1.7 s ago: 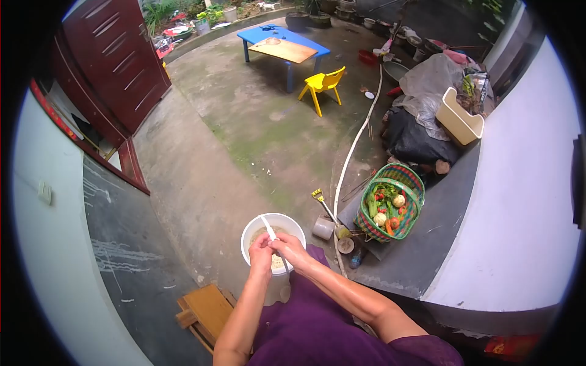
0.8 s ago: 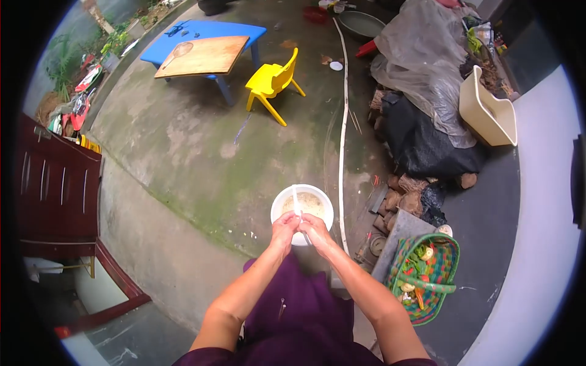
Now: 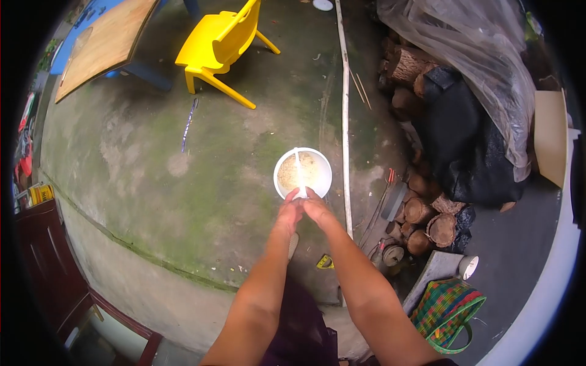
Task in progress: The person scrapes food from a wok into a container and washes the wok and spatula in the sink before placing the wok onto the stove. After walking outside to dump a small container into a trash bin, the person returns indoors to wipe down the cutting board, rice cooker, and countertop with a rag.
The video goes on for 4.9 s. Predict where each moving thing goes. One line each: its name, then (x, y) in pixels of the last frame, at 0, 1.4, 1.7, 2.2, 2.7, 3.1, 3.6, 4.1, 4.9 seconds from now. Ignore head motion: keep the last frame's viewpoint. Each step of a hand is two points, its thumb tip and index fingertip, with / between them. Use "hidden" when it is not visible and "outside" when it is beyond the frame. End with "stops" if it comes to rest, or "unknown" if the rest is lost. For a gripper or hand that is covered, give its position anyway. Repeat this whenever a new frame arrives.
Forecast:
left hand: (299, 199)/(298, 191) outside outside unknown
right hand: (299, 201)/(299, 189) outside outside unknown

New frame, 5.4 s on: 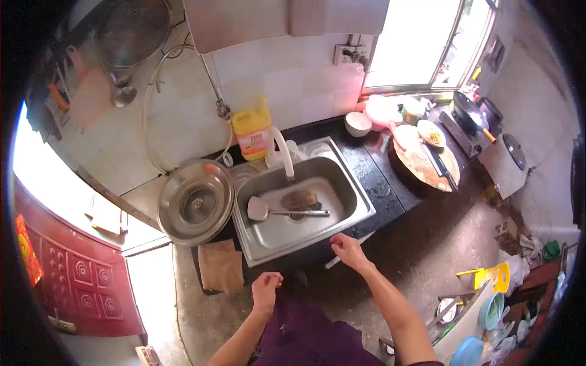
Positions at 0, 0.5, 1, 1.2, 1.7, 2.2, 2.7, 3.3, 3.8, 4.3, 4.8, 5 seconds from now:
metal spatula: (286, 212) (279, 211) (284, 218) (291, 216) (295, 219) (296, 216) (298, 215) (299, 219) (298, 200) (279, 214) (299, 198) (292, 202)
brown dish scrubbing rag: (299, 199) (299, 199) (299, 199) (299, 199) (299, 199) (299, 199) (303, 203) (302, 204) (327, 188) (287, 190) (312, 201) (295, 210)
left hand: (275, 276)/(279, 277) (255, 253)/(258, 254) (278, 225)/(289, 226) (285, 220)/(293, 225) (299, 221)/(303, 224) (298, 215)/(305, 217) (301, 215)/(304, 217) (302, 223)/(304, 224) (300, 200)/(295, 205) (282, 212)/(275, 218) (302, 201)/(302, 196) (291, 205)/(290, 203)
right hand: (334, 245)/(333, 240) (317, 214)/(319, 212) (319, 229)/(318, 227) (313, 227)/(319, 228) (303, 152)/(298, 155) (293, 211)/(289, 209) (299, 212)/(295, 203) (306, 205)/(300, 198) (332, 188)/(335, 175) (295, 195)/(293, 184) (311, 190)/(304, 192) (297, 201)/(294, 202)

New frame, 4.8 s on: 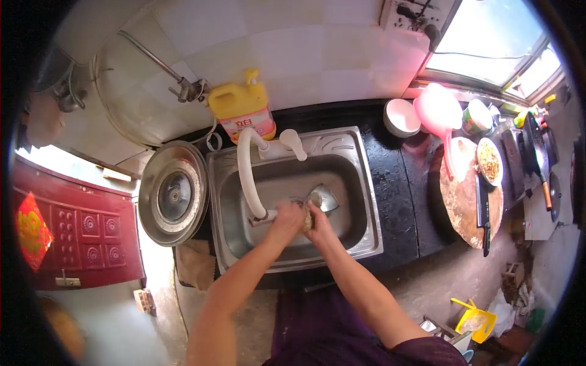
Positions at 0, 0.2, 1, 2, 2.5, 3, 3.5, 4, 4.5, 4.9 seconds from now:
metal spatula: (293, 209) (281, 216) (267, 224) (235, 224) (174, 203) (36, 190) hidden hidden hidden hidden
brown dish scrubbing rag: (309, 212) (292, 211) (310, 226) (274, 202) hidden hidden hidden hidden (308, 209) (334, 142)
left hand: (293, 217)/(294, 210) (272, 228)/(273, 223) (261, 228)/(260, 224) (229, 218)/(223, 212) (170, 177)/(148, 151) (29, 187)/(37, 174) unknown
right hand: (310, 202)/(301, 202) (295, 202)/(292, 203) (307, 213)/(316, 205) (267, 215)/(260, 189) (289, 187)/(287, 161) (292, 204)/(288, 180) (281, 231)/(282, 207) (288, 229)/(298, 207) (310, 208)/(316, 190) (345, 154)/(338, 134)

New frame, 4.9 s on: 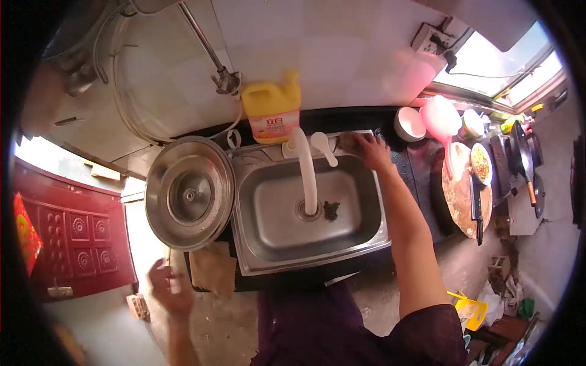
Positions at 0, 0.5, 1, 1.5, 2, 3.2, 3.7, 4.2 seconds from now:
small metal sink strainer: (308, 210) (308, 210) (308, 210) (306, 208) (322, 207) (83, 206) (82, 156) (105, 115)
white curved faucet spout: (307, 169) (307, 169) (307, 169) (313, 168) (335, 140) hidden hidden hidden
left hand: (183, 273)/(176, 268) (244, 261)/(231, 255) (241, 263)/(231, 256) (241, 263)/(231, 255) (240, 271)/(228, 261) (156, 335)/(159, 336) (101, 257)/(103, 258) (81, 168)/(82, 169)
right hand: (365, 155)/(360, 137) (318, 226)/(314, 223) (327, 200)/(322, 192) (307, 223)/(308, 221) (322, 224)/(322, 220) (82, 214)/(80, 213) (79, 160)/(78, 158) (100, 118)/(102, 118)

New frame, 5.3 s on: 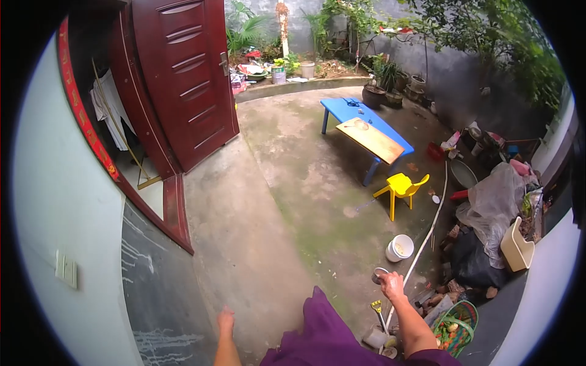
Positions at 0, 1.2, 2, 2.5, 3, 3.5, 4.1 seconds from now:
small metal sink strainer: (380, 275) (286, 94) (293, 69) (302, 63) (285, 47) (279, 56) (282, 67)
left hand: (224, 307)/(233, 314) (244, 107)/(245, 109) (249, 105)/(249, 107) (274, 73)/(274, 75) (265, 82)/(265, 84) (270, 71)/(271, 72) (276, 67)/(276, 69)
right hand: (381, 282)/(380, 279) (287, 96)/(286, 95) (294, 70)/(293, 70) (303, 63)/(302, 63) (286, 47)/(286, 47) (281, 56)/(281, 57) (282, 67)/(283, 68)

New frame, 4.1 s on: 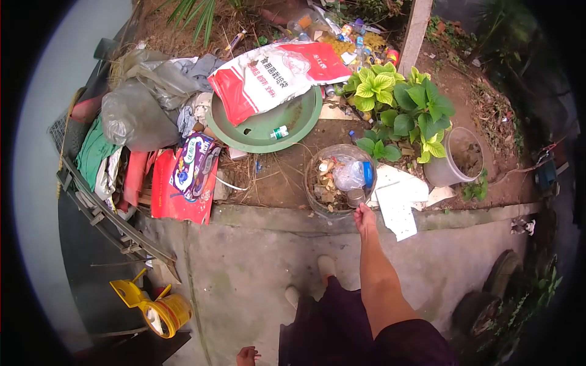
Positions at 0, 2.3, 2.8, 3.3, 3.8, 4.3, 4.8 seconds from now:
small metal sink strainer: (356, 197) hidden hidden hidden outside hidden hidden

